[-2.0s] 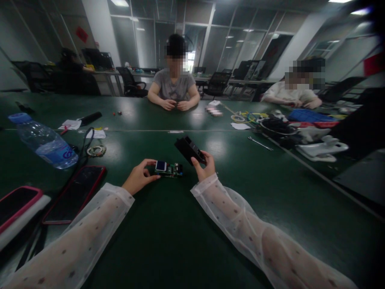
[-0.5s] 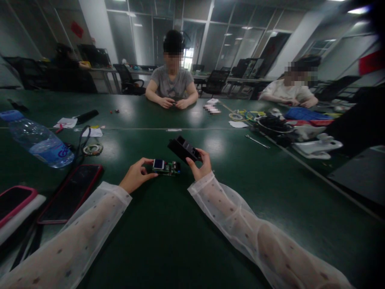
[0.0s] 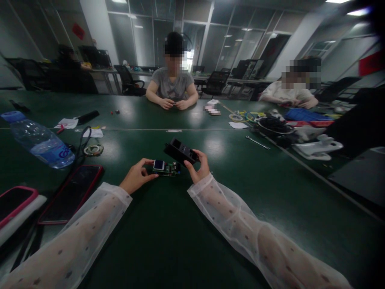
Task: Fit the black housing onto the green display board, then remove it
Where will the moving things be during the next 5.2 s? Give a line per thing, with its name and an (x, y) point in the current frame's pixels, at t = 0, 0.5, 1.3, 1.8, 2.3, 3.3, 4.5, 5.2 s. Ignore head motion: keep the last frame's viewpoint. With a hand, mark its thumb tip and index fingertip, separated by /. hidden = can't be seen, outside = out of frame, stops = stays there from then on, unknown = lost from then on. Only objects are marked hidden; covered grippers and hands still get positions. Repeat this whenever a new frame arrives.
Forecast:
black plastic housing: (181, 153) (177, 154) (168, 166) (166, 168) stops
right hand: (186, 162)/(194, 151) (182, 164)/(189, 152) (175, 172)/(178, 157) (173, 178)/(174, 163) stops

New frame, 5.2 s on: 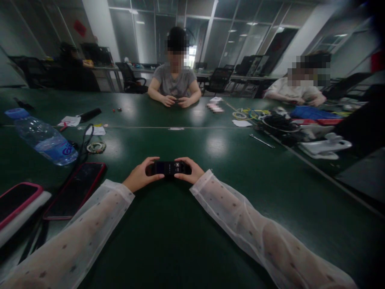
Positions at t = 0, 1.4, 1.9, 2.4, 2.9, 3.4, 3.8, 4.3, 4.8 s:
black plastic housing: (169, 168) (171, 163) (187, 150) (186, 149) (179, 154) (173, 159) (170, 163) (168, 168) (168, 168)
right hand: (176, 177)/(175, 161) (177, 171)/(180, 158) (190, 157)/(197, 149) (190, 158)/(197, 149) (184, 163)/(191, 151) (180, 166)/(185, 153) (177, 172)/(180, 156) (177, 178)/(177, 162) (174, 178)/(175, 163)

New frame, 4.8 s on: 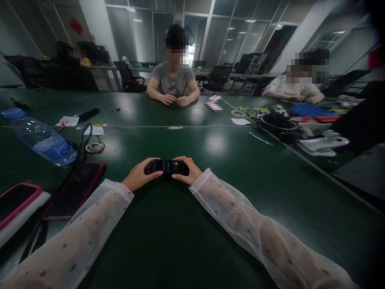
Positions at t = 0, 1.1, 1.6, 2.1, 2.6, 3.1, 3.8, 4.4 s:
black plastic housing: (167, 167) (168, 168) (167, 167) (168, 165) (170, 164) (189, 148) (186, 149) (175, 157)
right hand: (173, 177)/(174, 162) (175, 177)/(175, 161) (175, 175)/(175, 160) (175, 174)/(176, 159) (175, 175)/(177, 160) (188, 156)/(196, 149) (187, 157)/(195, 148) (179, 166)/(185, 152)

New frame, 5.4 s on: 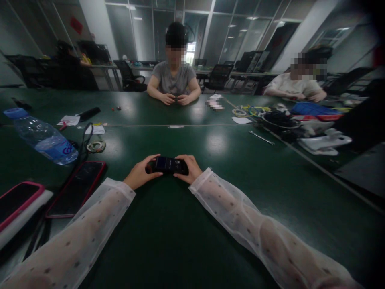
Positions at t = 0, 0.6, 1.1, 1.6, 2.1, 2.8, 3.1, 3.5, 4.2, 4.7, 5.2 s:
black plastic housing: (168, 165) (168, 167) (169, 168) (169, 168) (169, 167) (169, 164) (169, 163) (169, 163) (182, 148) (179, 151) (177, 153)
right hand: (176, 175)/(176, 160) (174, 178)/(175, 161) (176, 176)/(176, 161) (176, 176)/(176, 161) (176, 175)/(177, 160) (177, 172)/(177, 157) (176, 172)/(177, 158) (177, 172)/(178, 158) (186, 157)/(192, 148) (184, 160)/(189, 150) (182, 161)/(187, 151)

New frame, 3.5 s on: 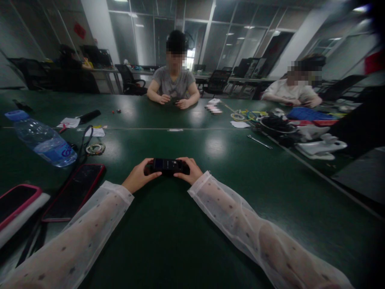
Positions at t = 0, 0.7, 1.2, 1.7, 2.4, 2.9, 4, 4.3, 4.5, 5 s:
black plastic housing: (168, 166) (181, 152) (178, 154) (176, 156) (170, 162) (167, 167) (168, 172) stops
right hand: (175, 175)/(177, 161) (185, 161)/(191, 152) (182, 163)/(188, 153) (181, 164)/(186, 155) (176, 171)/(180, 157) (174, 177)/(175, 163) stops

